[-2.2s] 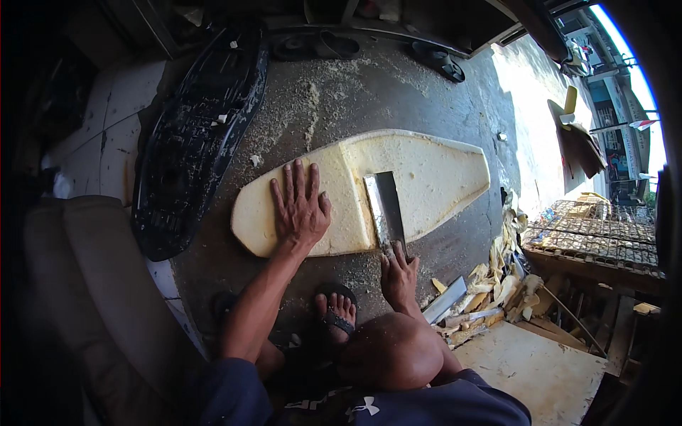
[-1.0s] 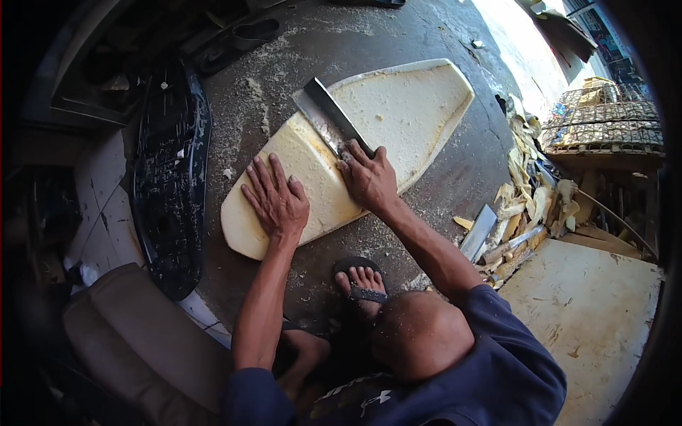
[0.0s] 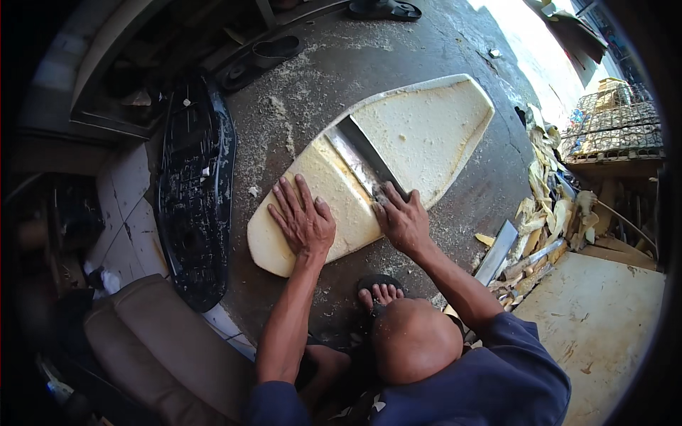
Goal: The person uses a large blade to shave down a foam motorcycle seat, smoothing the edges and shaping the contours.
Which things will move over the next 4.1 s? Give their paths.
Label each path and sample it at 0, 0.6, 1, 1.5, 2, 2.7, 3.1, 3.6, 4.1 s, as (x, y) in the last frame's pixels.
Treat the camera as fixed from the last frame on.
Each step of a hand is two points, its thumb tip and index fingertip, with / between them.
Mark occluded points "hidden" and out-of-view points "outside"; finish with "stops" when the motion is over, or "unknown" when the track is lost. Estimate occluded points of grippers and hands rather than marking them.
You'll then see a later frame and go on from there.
curved metal rasp blade: (362, 162) (355, 148) (396, 137) (372, 132) (438, 98) (347, 125) (347, 143) (369, 150) (370, 142)
right hand: (379, 195)/(381, 184) (374, 183)/(376, 175) (408, 177)/(411, 169) (408, 167)/(404, 154) (430, 152)/(430, 139) (361, 179)/(364, 170) (363, 185)/(363, 174) (382, 198)/(382, 186) (383, 188)/(383, 176)

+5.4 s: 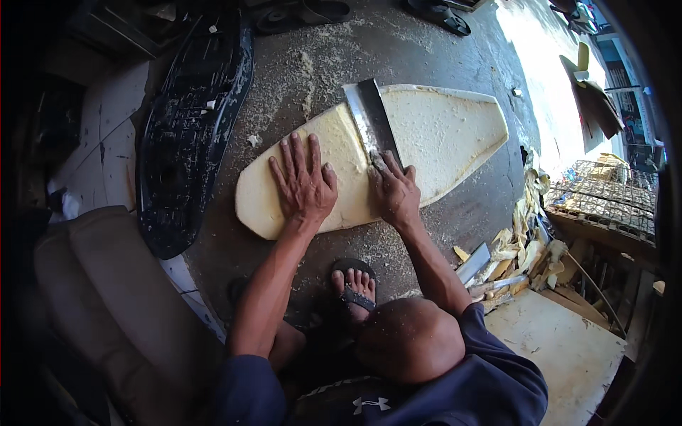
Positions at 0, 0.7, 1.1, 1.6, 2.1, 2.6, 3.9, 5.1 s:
curved metal rasp blade: (372, 124) (369, 157) (386, 186) (384, 127) (404, 162) (427, 130) (376, 131) (392, 136)
right hand: (381, 202)/(381, 185) (368, 187)/(368, 172) (378, 210)/(378, 192) (388, 191)/(389, 179) (407, 206)/(407, 191) (419, 187)/(422, 171) (381, 194)/(382, 182) (395, 204)/(397, 191)

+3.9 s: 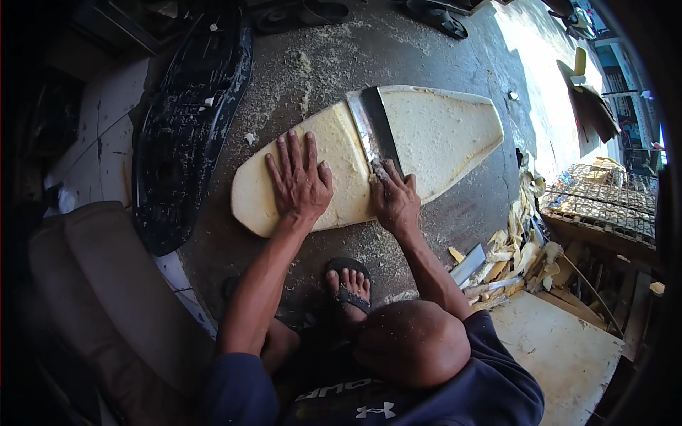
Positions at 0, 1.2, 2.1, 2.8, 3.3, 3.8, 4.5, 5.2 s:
cream foam motorcycle seat: hidden (363, 160) (380, 155) (353, 175) (349, 176) (347, 125) (335, 136) (381, 171)
curved metal rasp blade: (374, 131) (390, 137) (467, 250) stops
flat metal rasp blade: (467, 266) (467, 266) (467, 266) (467, 266) (467, 266) (467, 266) (472, 293) (374, 166)
right hand: (377, 195)/(379, 182) (391, 204)/(393, 191) (411, 164)/(422, 141) (398, 125)/(404, 95) (477, 191)/(483, 190) (414, 286)/(435, 288) (446, 299)/(452, 299) (374, 228)/(378, 201)

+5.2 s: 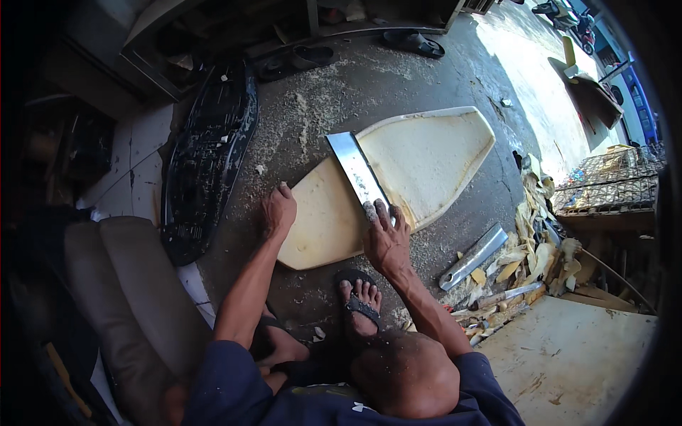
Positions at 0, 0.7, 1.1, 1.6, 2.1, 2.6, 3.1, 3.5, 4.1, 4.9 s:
flat metal rasp blade: (359, 176) (378, 190) (364, 183) (374, 190) (396, 231) (354, 156) (371, 189) (383, 209) (357, 151) (357, 155)
left hand: (284, 185)/(278, 191) (325, 194)/(313, 175) (328, 195)/(316, 176) (327, 199)/(313, 179) (322, 199)/(310, 180) (326, 196)/(315, 178) (322, 196)/(311, 177) (322, 200)/(310, 181) (325, 196)/(315, 179) (322, 204)/(312, 185)
right hand: (373, 237)/(373, 210) (396, 249)/(398, 228) (396, 245)/(396, 226) (400, 252)/(402, 241) (408, 271)/(410, 257) (386, 223)/(388, 214) (395, 255)/(397, 241) (403, 272)/(404, 259) (393, 229)/(394, 217) (384, 228)/(387, 216)

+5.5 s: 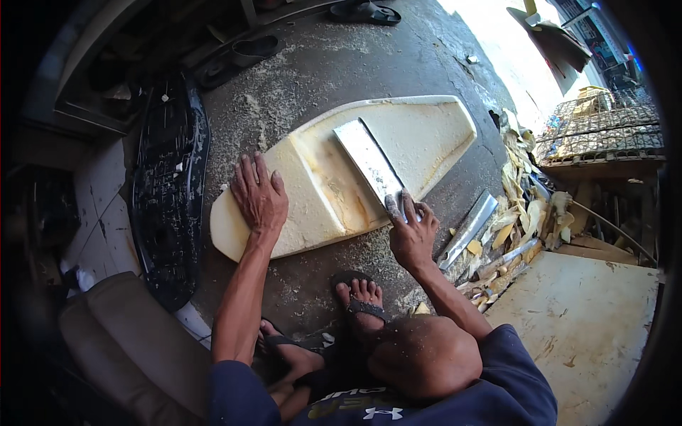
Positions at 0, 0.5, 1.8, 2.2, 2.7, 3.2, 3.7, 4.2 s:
flat metal rasp blade: (370, 165) (376, 210) (375, 205) (388, 238) (465, 121) (365, 201) (464, 115) (499, 102)
left hand: (277, 177)/(263, 156) (291, 184)/(278, 158) (292, 179)/(281, 153) stops
right hand: (393, 223)/(390, 199) (396, 253)/(388, 230) (396, 269)/(389, 245) (403, 260)/(395, 239) (449, 199)/(440, 171) (422, 205)/(416, 177) (440, 192)/(436, 167) (474, 173)/(493, 143)

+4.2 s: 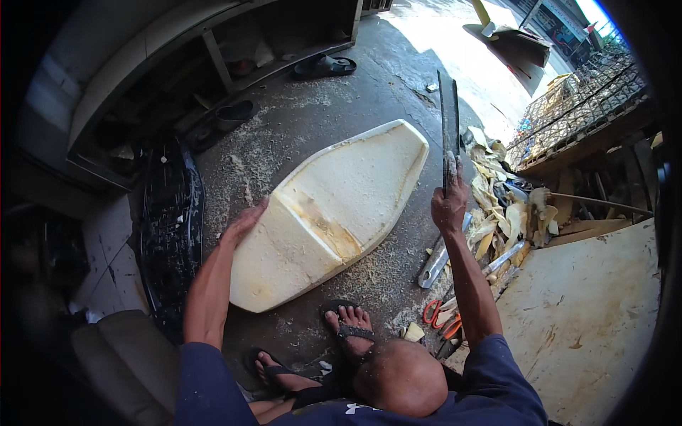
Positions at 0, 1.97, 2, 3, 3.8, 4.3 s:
cream foam motorcycle seat: (326, 215) (348, 251) stops
flat metal rasp blade: (449, 122) (311, 207) (305, 208) (329, 176) (330, 189) (321, 210)
left hand: (262, 195)/(263, 210) (339, 355)/(289, 341) (338, 357)/(287, 343) (334, 359)/(288, 347) (333, 356)/(283, 345) (330, 358)/(278, 346)
right hand: (439, 193)/(450, 161) (402, 206)/(380, 200) (397, 211)/(371, 205) (413, 192)/(389, 183) (415, 201)/(392, 184) (405, 221)/(384, 201)

